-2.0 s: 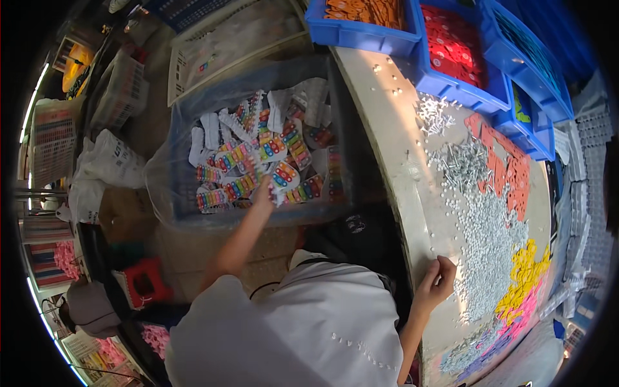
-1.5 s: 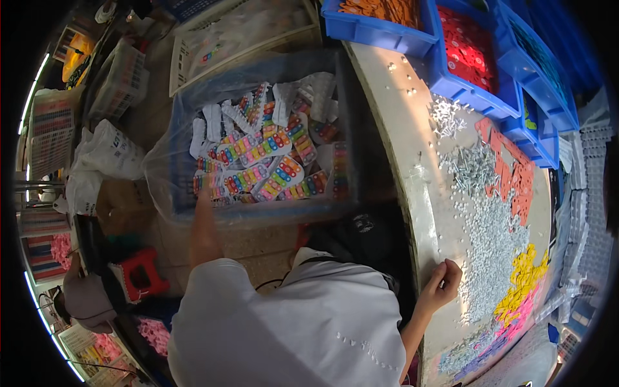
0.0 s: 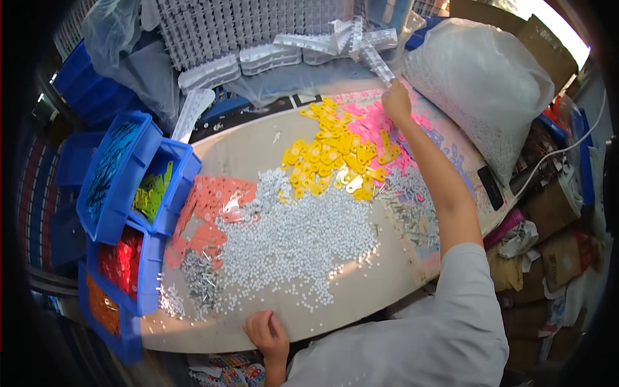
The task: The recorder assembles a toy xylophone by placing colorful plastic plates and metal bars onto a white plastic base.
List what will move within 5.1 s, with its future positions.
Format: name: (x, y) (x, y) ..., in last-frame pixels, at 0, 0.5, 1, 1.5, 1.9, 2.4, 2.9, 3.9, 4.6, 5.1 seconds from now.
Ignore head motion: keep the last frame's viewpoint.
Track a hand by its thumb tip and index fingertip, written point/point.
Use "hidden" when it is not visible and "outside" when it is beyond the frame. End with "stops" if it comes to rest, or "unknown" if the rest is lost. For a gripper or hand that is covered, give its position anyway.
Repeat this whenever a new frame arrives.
white plastic xylophone base: (356, 37) (356, 37) (350, 68) (325, 126) (291, 270) (300, 278) stops
small metal pin: hidden hidden hidden hidden hidden hidden hidden (267, 242) (283, 238) (280, 242)
left hand: (273, 316)/(269, 313) (274, 318)/(273, 314) (275, 313)/(275, 309) (271, 314)/(269, 311) (297, 299)/(276, 279) (311, 303)/(298, 282) (217, 260)/(214, 255) (268, 241)/(265, 235) (284, 241)/(282, 236) (218, 250)/(215, 249)
right hand: (384, 94)/(392, 83) (377, 83)/(386, 81) (338, 90)/(353, 91) (328, 191)/(345, 180) (318, 324)/(315, 315) (385, 222)/(387, 213) (385, 218)/(387, 216) (348, 218)/(346, 204) (410, 203)/(412, 199) (399, 208)/(401, 204)

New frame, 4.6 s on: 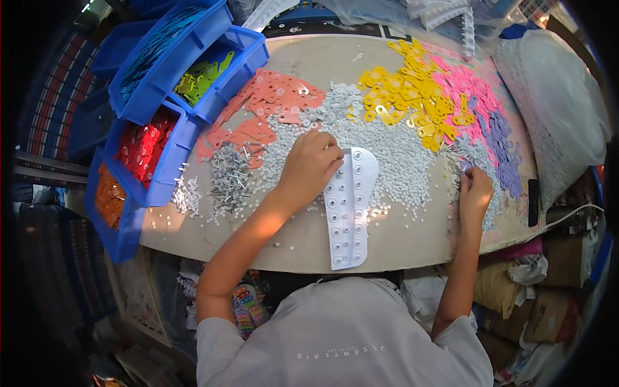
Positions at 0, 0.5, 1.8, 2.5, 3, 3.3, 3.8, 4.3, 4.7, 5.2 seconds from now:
left hand: (339, 160)/(339, 153) (259, 151)/(256, 149) (345, 204)/(342, 196) (251, 142)/(251, 139) (338, 212)/(339, 204) (338, 214)/(339, 209) (342, 214)/(343, 208) (344, 215)/(345, 209) (239, 148)/(236, 144) (247, 141)/(242, 141)
right hand: (465, 176)/(469, 173) (459, 174)/(462, 171) (464, 188)/(472, 178) (472, 183)/(474, 181) (477, 184)/(480, 182) (462, 191)/(465, 188) (460, 186)/(461, 185) (416, 195)/(419, 189) (452, 179)/(452, 181) (399, 205)/(403, 196)

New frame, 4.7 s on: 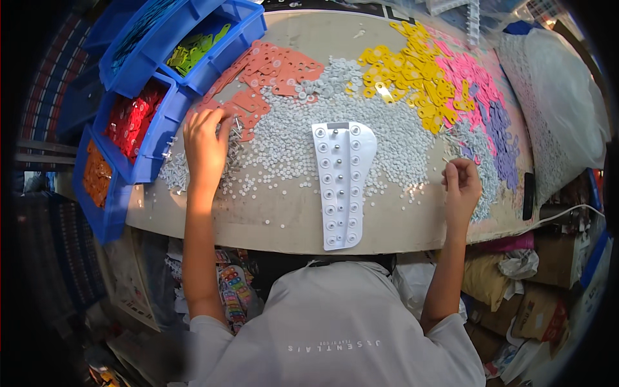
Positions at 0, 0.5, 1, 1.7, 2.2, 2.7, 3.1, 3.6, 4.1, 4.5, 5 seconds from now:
left hand: (231, 120)/(228, 116) (240, 114)/(235, 114) (320, 198)/(314, 189) (340, 221)/(337, 214) (338, 229)/(337, 221) (243, 130)/(247, 122) (246, 131)/(247, 124) (293, 130)/(296, 116) (295, 108)/(299, 102) (284, 103)/(282, 100) (308, 97)/(306, 93)
right hand: (451, 164)/(451, 165) (398, 185)/(402, 175) (347, 212)/(345, 198) (449, 179)/(455, 166) (461, 183)/(464, 180) (418, 193)/(417, 183) (345, 239)/(347, 236) (344, 245)/(343, 240) (376, 132)/(376, 123) (364, 97)/(363, 92) (332, 97)/(331, 92)

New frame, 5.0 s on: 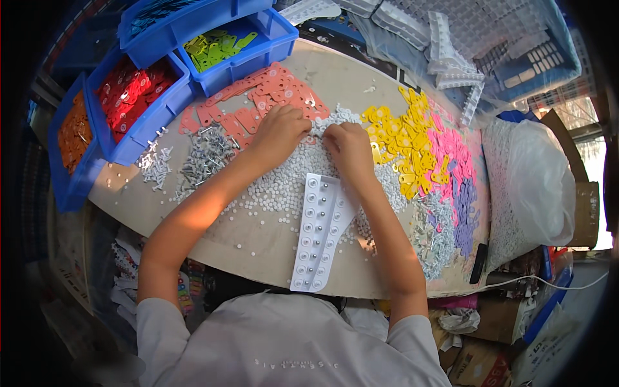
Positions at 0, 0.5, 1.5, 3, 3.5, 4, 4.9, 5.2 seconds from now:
left hand: (306, 135)/(305, 130) (302, 132)/(306, 129) (315, 182)/(315, 176) (320, 107)/(317, 106) (305, 192)/(310, 185) (311, 193)/(312, 187) (300, 141)/(303, 133) (309, 133)/(315, 130)
right hand: (327, 142)/(328, 137) (351, 158)/(354, 154) (345, 190)/(347, 186) (326, 80)/(328, 75) (347, 200)/(346, 195) (342, 200)/(345, 195) (361, 150)/(363, 148) (351, 142)/(353, 139)

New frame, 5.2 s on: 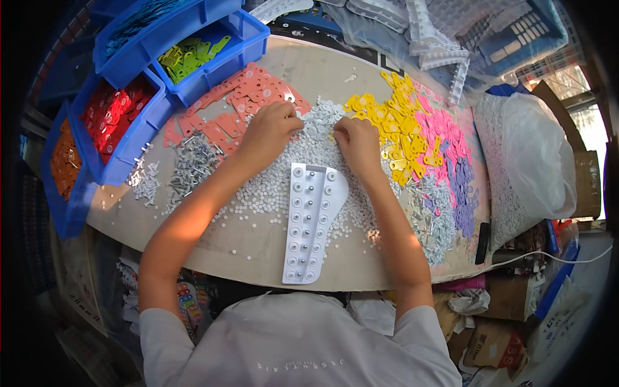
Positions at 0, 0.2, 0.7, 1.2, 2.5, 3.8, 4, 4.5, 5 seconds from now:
left hand: (292, 130)/(298, 126) (295, 131)/(298, 127) (295, 165)/(299, 159) (296, 200)/(299, 197) (289, 163)/(287, 158) (291, 208)/(292, 203) (296, 222)/(298, 217) (293, 221)/(293, 216) (288, 203)/(288, 199)
right hand: (337, 134)/(339, 131) (339, 137)/(341, 134) (337, 204)/(336, 198) (329, 208)/(330, 201) (329, 209)/(331, 204) (319, 169)/(323, 166) (333, 213)/(334, 208) (324, 222)/(327, 216) (326, 220)/(324, 203)

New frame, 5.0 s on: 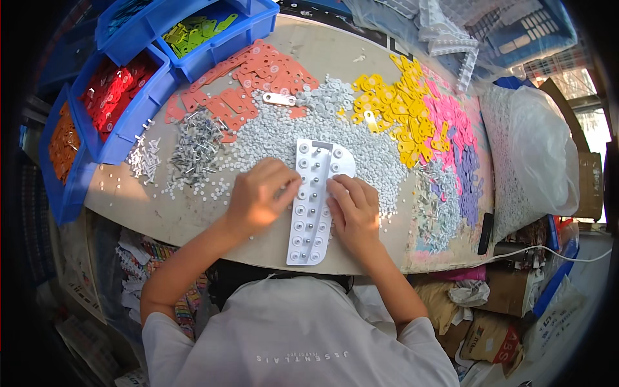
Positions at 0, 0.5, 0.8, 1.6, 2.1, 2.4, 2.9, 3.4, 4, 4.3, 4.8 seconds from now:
left hand: (294, 181)/(294, 177) (301, 104)/(303, 99) (297, 106)/(298, 102) (297, 103)/(294, 100) (294, 103)/(289, 99) (285, 117)/(281, 113) (296, 205)/(298, 201) (299, 213)/(297, 209) (299, 103)/(297, 97) (297, 113)/(293, 107) (308, 249)/(310, 237)
right hand: (332, 200)/(330, 183) (346, 191)/(344, 177) (365, 125)/(364, 118) (349, 105)/(354, 103) (338, 199)/(337, 195) (331, 213)/(332, 209) (326, 217)/(327, 210) (324, 217)/(329, 211) (322, 220)/(330, 212) (326, 221)/(334, 211) (319, 249)/(318, 246)

